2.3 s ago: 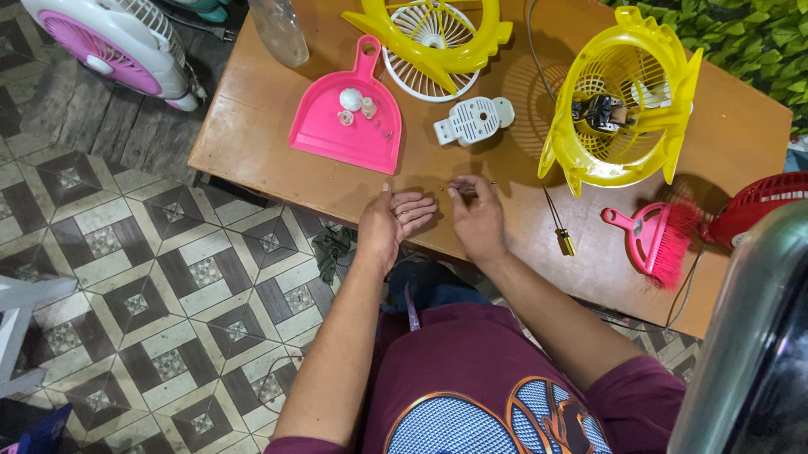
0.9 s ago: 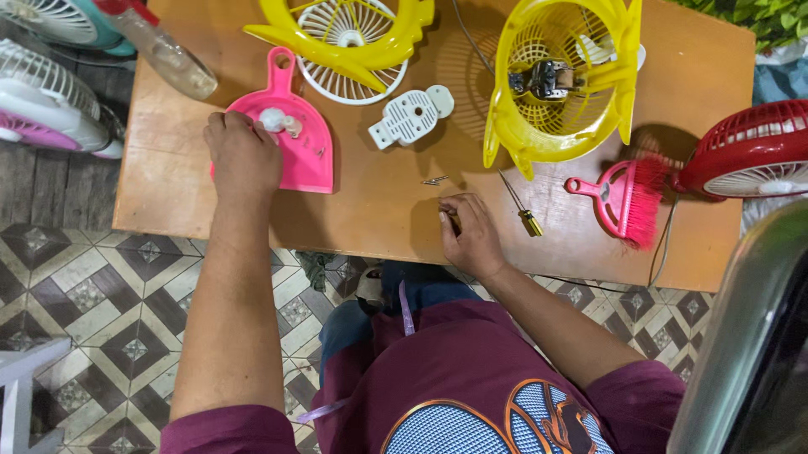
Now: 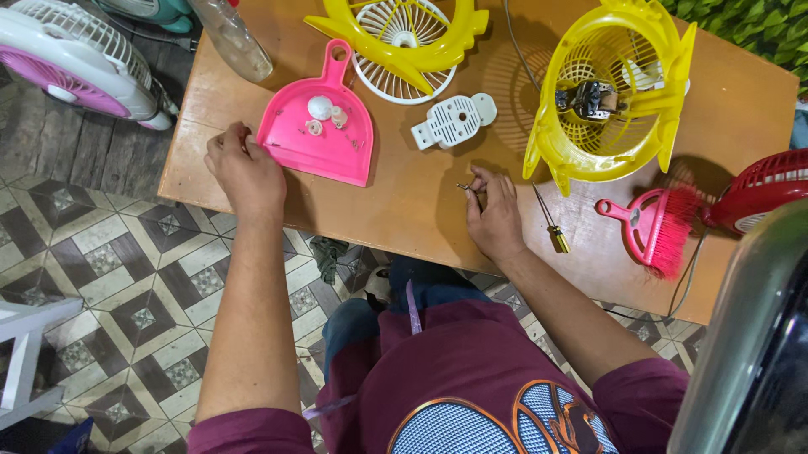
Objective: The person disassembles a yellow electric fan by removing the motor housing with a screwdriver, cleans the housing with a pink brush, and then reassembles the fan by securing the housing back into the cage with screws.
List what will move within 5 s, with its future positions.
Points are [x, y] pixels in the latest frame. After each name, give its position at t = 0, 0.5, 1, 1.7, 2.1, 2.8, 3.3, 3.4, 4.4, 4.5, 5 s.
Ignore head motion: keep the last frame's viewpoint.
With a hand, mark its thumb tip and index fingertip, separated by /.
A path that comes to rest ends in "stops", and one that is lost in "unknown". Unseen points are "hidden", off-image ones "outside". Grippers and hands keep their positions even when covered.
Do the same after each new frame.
bunch of small dark screws: [466, 188] [447, 183] [411, 162] [357, 130] stops
left hand: [252, 137]/[244, 124] [273, 169]/[268, 166] [282, 173]/[257, 158] [281, 178]/[256, 164] [383, 215]/[356, 187] [475, 206]/[463, 172] [491, 212]/[469, 177] stops
right hand: [469, 195]/[473, 171] [447, 188]/[446, 160] [351, 154]/[344, 127] [473, 229]/[473, 215] [567, 235]/[580, 223] [572, 231]/[588, 214] [577, 230]/[587, 214] [577, 231]/[587, 215] [572, 229]/[587, 212] stops

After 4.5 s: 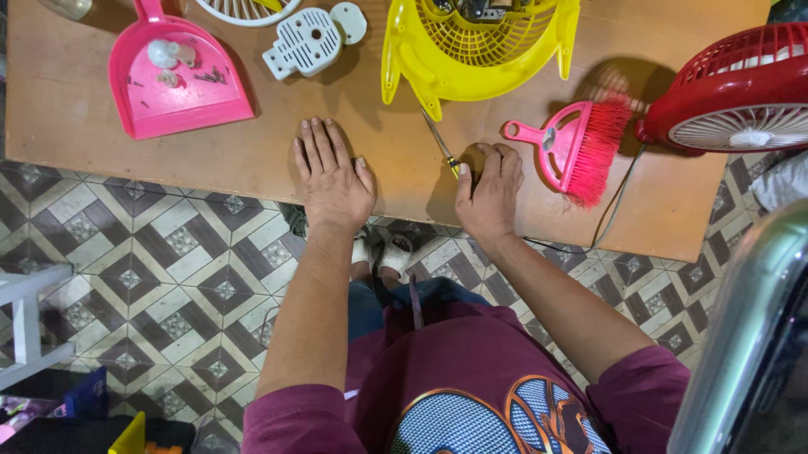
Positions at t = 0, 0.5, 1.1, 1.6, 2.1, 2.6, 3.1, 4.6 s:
white slotted motor housing: [311, 42] [311, 42] [311, 42] [311, 42] [325, 82] [334, 185] [425, 189] [428, 182]
pink hand brush: [577, 148] [577, 148] [577, 148] [581, 129] [556, 138] [605, 164] [514, 244] [492, 249]
left hand: [360, 161]/[326, 121] [361, 161]/[325, 121] [362, 162]/[334, 129] [328, 89]/[280, 29] [341, 121]/[293, 78] [317, 201]/[346, 190] [424, 225]/[448, 212] [416, 207]/[442, 189]
right hand: [463, 169]/[482, 145] [461, 169]/[481, 144] [465, 169]/[481, 141] [519, 154]/[551, 111] [521, 177]/[549, 126] [610, 171]/[613, 162] [536, 251]/[528, 240] [503, 264]/[490, 247]

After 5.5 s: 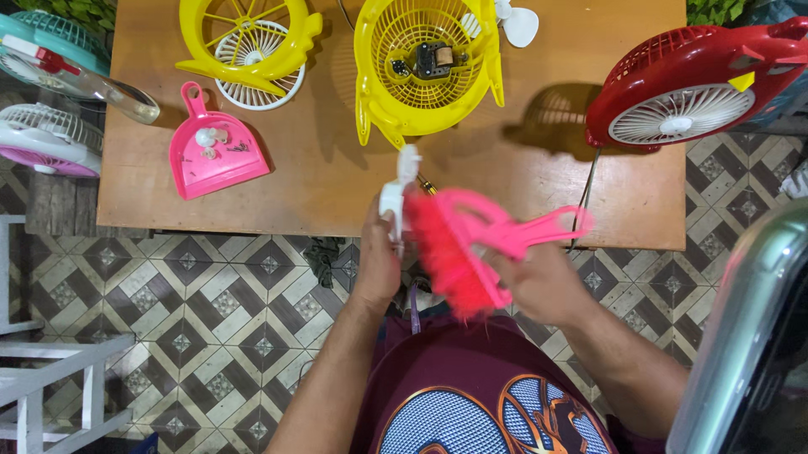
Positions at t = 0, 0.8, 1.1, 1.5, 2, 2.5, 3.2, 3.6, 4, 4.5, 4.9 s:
white slotted motor housing: [398, 198] [395, 191] [398, 190] [401, 201] [417, 208] [433, 226] [419, 215] [416, 203] [407, 220] [400, 211] [404, 217]
pink hand brush: [473, 245] [469, 260] [472, 252] [521, 214] [511, 222] [527, 200] [560, 192] [504, 236] [479, 242] [473, 258] [484, 267]
left hand: [392, 210]/[405, 186] [384, 209]/[408, 190] [384, 210]/[410, 195] [378, 210]/[407, 203] [406, 204]/[430, 224] [414, 212]/[446, 225] [390, 208]/[426, 206] [410, 209]/[412, 204] [382, 206]/[411, 198] [371, 192]/[415, 197] [377, 204]/[416, 203]
right hand: [469, 251]/[458, 237] [474, 265]/[464, 244] [473, 264]/[466, 248] [508, 229]/[504, 197] [509, 238]/[502, 222] [529, 209]/[531, 180] [558, 196]/[560, 179] [521, 235]/[510, 218] [490, 251]/[481, 235] [489, 258]/[483, 236] [490, 272]/[480, 255]

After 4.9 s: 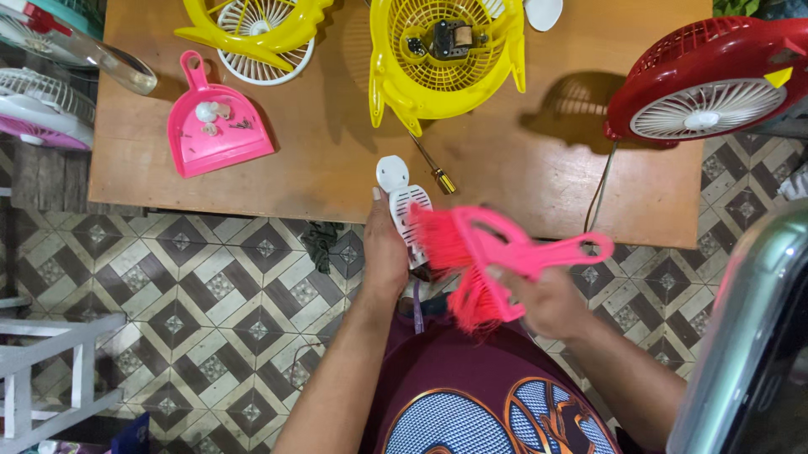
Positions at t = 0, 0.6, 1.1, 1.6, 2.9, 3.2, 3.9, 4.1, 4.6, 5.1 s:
white slotted motor housing: [404, 208] [402, 187] [423, 194] [419, 187] [425, 239] [429, 243] [408, 198] [381, 197] [411, 202] [388, 228]
pink hand brush: [486, 262] [473, 254] [544, 214] [490, 252] [534, 191] [523, 199] [505, 243] [487, 259] [497, 253] [569, 177]
left hand: [376, 194]/[416, 193] [364, 180]/[409, 181] [382, 173]/[429, 177] [386, 171]/[433, 170] [399, 204]/[433, 217] [406, 210]/[438, 226] [374, 179]/[415, 184] [343, 187]/[390, 185] [368, 185]/[412, 179] [361, 215]/[394, 204]
right hand: [492, 267]/[482, 249] [488, 265]/[475, 234] [528, 241]/[530, 203] [501, 269]/[498, 233] [521, 207]/[517, 167] [518, 217]/[517, 185] [501, 257]/[497, 215] [488, 274]/[482, 235] [507, 269]/[501, 230] [561, 212]/[581, 163]

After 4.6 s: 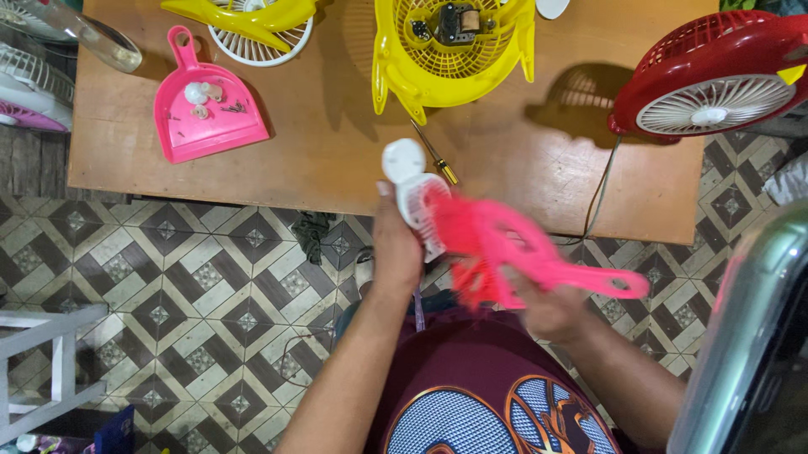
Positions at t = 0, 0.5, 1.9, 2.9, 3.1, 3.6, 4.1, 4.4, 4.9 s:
white slotted motor housing: [418, 198] [393, 223] [462, 188] [488, 192] [503, 150] [429, 59] [418, 70] stops
pink hand brush: [505, 252] [573, 178] [493, 166] stops
yellow fan cage with motor: [453, 34] [453, 34] [453, 34] [414, 37] [402, 54] [392, 61] [392, 61] [392, 61] [403, 65]
left hand: [375, 178]/[420, 174] [365, 209]/[399, 199] [402, 164]/[409, 160] [368, 122]/[370, 143] [353, 140]/[361, 152] [330, 150]/[341, 152] [329, 163]/[340, 181] [322, 162]/[335, 172] [329, 164]/[340, 175]
right hand: [514, 269]/[508, 229] [563, 212]/[584, 164] [451, 216]/[477, 156] [474, 213]/[505, 155] [485, 177]/[521, 110] [421, 87]/[425, 1] [414, 89]/[413, 17] [415, 92]/[411, 16] [416, 87]/[399, 17]

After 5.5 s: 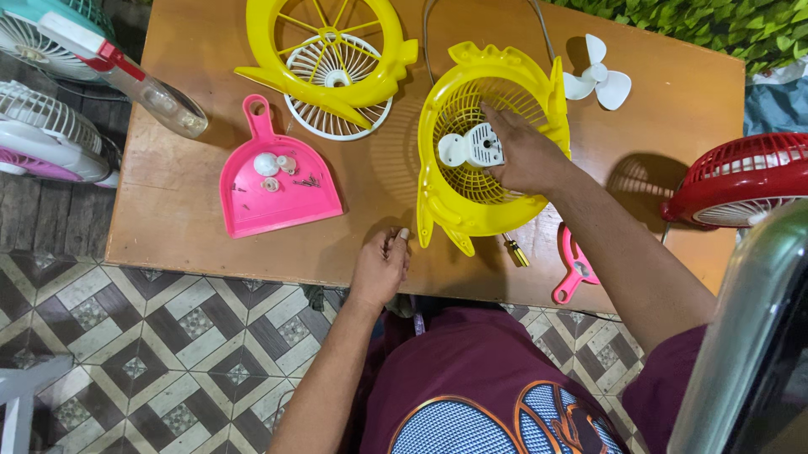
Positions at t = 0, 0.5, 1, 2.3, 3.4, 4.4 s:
yellow-handled screwdriver: [513, 248] [513, 248] [513, 248] [514, 245] [527, 246] [531, 241]
left hand: [406, 233]/[411, 239] [406, 234]/[411, 239] [401, 233]/[405, 238] [251, 203]/[240, 208] [416, 171]/[414, 162] [459, 129]/[456, 130]
right hand: [488, 175]/[485, 102] [489, 176]/[483, 103] [488, 163]/[506, 99] [519, 259]/[529, 250] [521, 257]/[533, 250] [525, 255]/[539, 244]

